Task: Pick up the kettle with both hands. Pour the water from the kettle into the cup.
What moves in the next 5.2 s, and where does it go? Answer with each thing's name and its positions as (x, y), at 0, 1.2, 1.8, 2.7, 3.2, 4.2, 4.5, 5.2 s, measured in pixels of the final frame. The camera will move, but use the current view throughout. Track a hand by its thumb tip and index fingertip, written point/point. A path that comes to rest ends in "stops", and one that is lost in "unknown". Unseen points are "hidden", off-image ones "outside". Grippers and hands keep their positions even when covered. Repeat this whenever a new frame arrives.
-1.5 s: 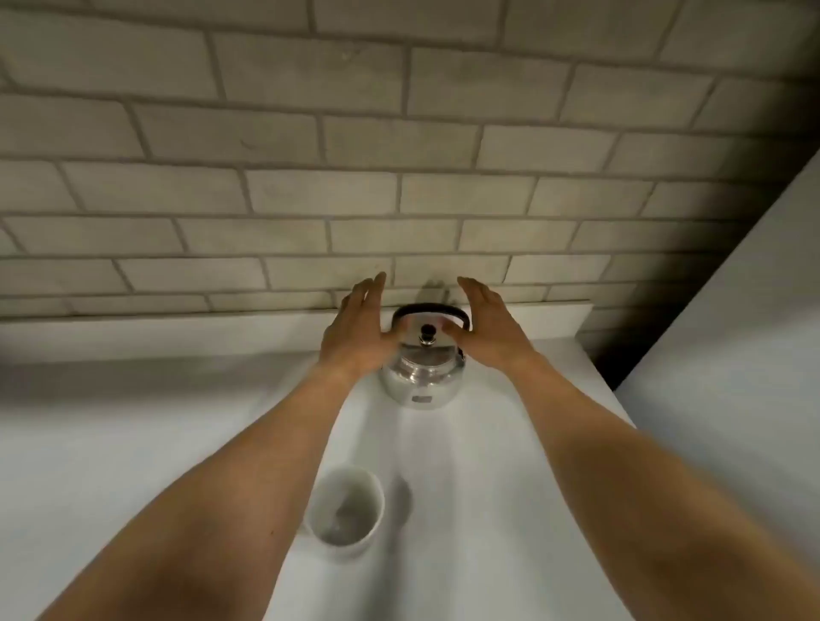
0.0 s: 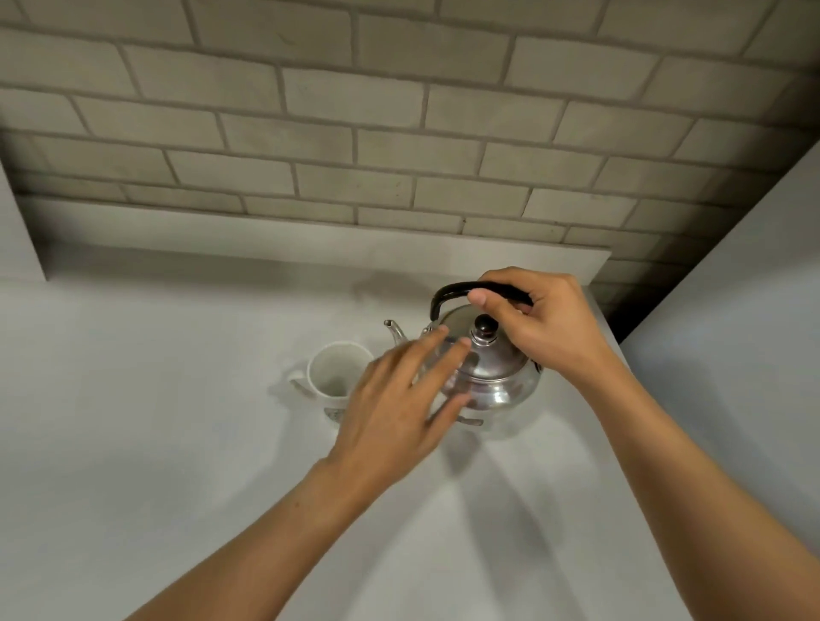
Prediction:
silver kettle with black handle: (484, 365) (473, 358) (483, 356) (498, 345) (498, 341) (490, 339) (488, 340) (476, 353)
left hand: (462, 390)/(456, 338) (454, 365)/(419, 317) (460, 362)/(427, 319) (463, 350)/(427, 310) (464, 345)/(429, 305) (453, 343)/(426, 306) (451, 345)/(425, 308) (453, 358)/(421, 314)
right hand: (474, 287)/(474, 281) (370, 288)/(382, 279) (356, 295)/(370, 283) (350, 290)/(374, 275) (351, 286)/(377, 270) (342, 290)/(366, 275) (343, 290)/(366, 277) (355, 284)/(371, 271)

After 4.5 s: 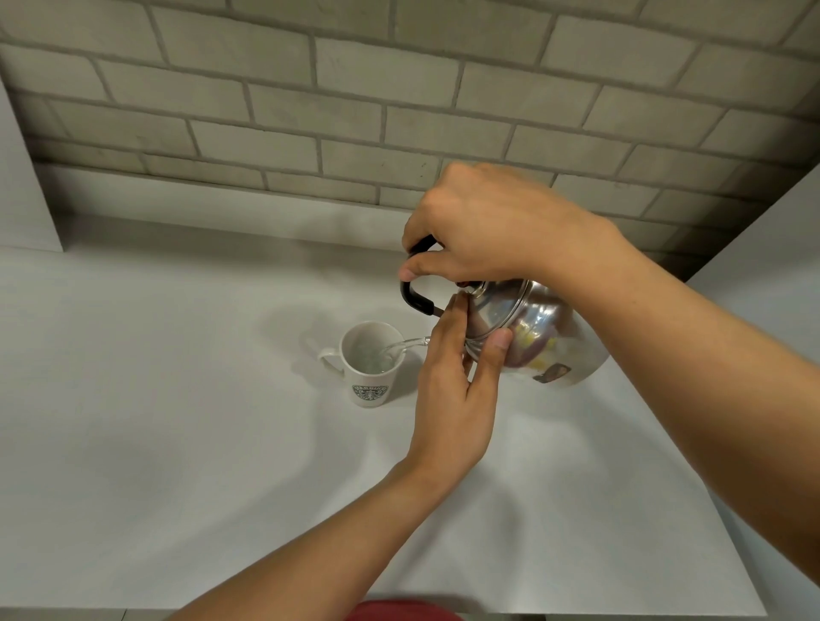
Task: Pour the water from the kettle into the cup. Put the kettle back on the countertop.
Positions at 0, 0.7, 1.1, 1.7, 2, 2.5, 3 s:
silver kettle with black handle: (530, 321) (517, 333) (505, 345) (498, 333) (467, 269) (448, 262) (444, 261)
left hand: (496, 325)/(465, 288) (495, 338)/(460, 294) (455, 325)/(450, 330) (468, 271)/(482, 249) (435, 214)/(452, 197) (424, 212)/(433, 200) (424, 214)/(434, 205)
right hand: (393, 268)/(412, 256) (407, 261)/(417, 250) (484, 261)/(490, 246) (503, 262)/(501, 251) (513, 223)/(507, 208) (487, 220)/(484, 221) (481, 229)/(478, 220)

